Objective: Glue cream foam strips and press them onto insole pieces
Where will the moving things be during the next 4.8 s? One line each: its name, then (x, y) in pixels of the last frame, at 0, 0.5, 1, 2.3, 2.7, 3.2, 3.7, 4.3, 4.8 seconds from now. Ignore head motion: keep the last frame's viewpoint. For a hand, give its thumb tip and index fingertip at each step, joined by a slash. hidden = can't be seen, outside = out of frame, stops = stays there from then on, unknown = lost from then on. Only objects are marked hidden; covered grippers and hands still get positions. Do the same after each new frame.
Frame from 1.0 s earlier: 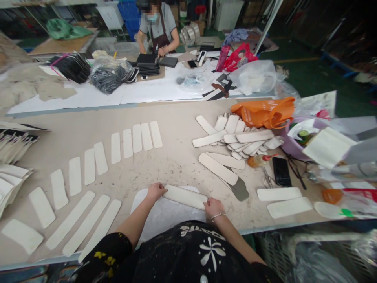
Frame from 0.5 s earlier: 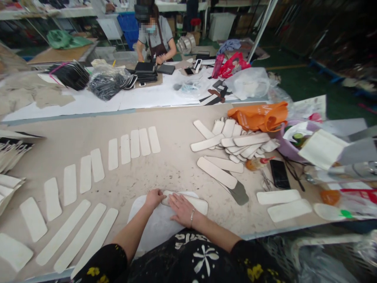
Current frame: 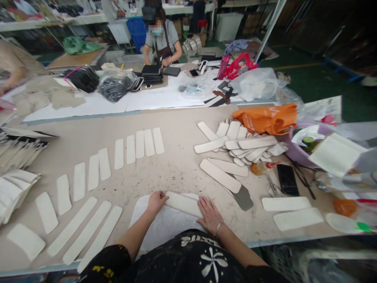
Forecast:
cream foam strip: (185, 204) (184, 205) (186, 207) (256, 141) stops
cream foam strip: (158, 141) (158, 141) (158, 141) (158, 141) (158, 141) (157, 138) (169, 141) (180, 209) (188, 206)
beige insole piece: (185, 205) (184, 206) (186, 208) (256, 142) stops
beige insole piece: (220, 175) (220, 175) (220, 175) (221, 178) (187, 198) hidden hidden (189, 206) (189, 206)
left hand: (165, 197)/(163, 198) (193, 220)/(194, 202) (175, 214)/(173, 198) (159, 204)/(160, 201) (156, 164)/(156, 164) (164, 155)/(162, 152) (165, 153)/(166, 155) (159, 209)/(155, 216) (167, 205)/(163, 210)
right hand: (198, 221)/(198, 202) (197, 221)/(197, 203) (198, 222)/(197, 203) (227, 185)/(227, 178) (201, 195)/(200, 199) unknown

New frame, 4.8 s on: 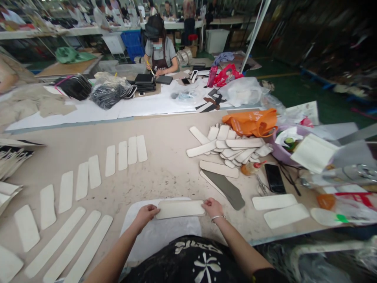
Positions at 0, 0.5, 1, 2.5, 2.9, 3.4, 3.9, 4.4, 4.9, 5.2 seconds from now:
left hand: (160, 209)/(155, 214) (160, 205)/(159, 208) (160, 208)/(159, 210) (160, 209)/(159, 209) (160, 209)/(157, 205) stops
right hand: (204, 205)/(205, 205) (204, 205)/(205, 205) (204, 206)/(205, 205) (205, 206)/(204, 203) (204, 206)/(204, 202) (205, 206)/(204, 201) (203, 206)/(205, 195) (211, 207)/(214, 193) (177, 228)/(176, 207) (192, 220)/(193, 202)

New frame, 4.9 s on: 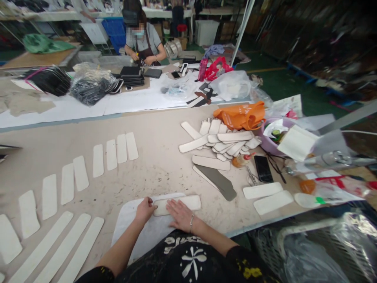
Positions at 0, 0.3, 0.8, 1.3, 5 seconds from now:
cream foam strip: (177, 204) (173, 205) (173, 206) (175, 204) (226, 140)
cream foam strip: (132, 146) (132, 146) (132, 146) (132, 146) (146, 153)
beige insole piece: (177, 205) (173, 205) (173, 207) (175, 205) (226, 141)
beige insole piece: (211, 163) (211, 163) (211, 163) (211, 163) (164, 203)
left hand: (155, 206)/(151, 204) (155, 206)/(152, 203) (186, 228)/(186, 209) (159, 220)/(157, 204) (134, 164)/(135, 167)
right hand: (171, 223)/(169, 204) (186, 214)/(187, 197) (189, 214)/(190, 197) (191, 213)/(191, 197) (182, 187)/(182, 182)

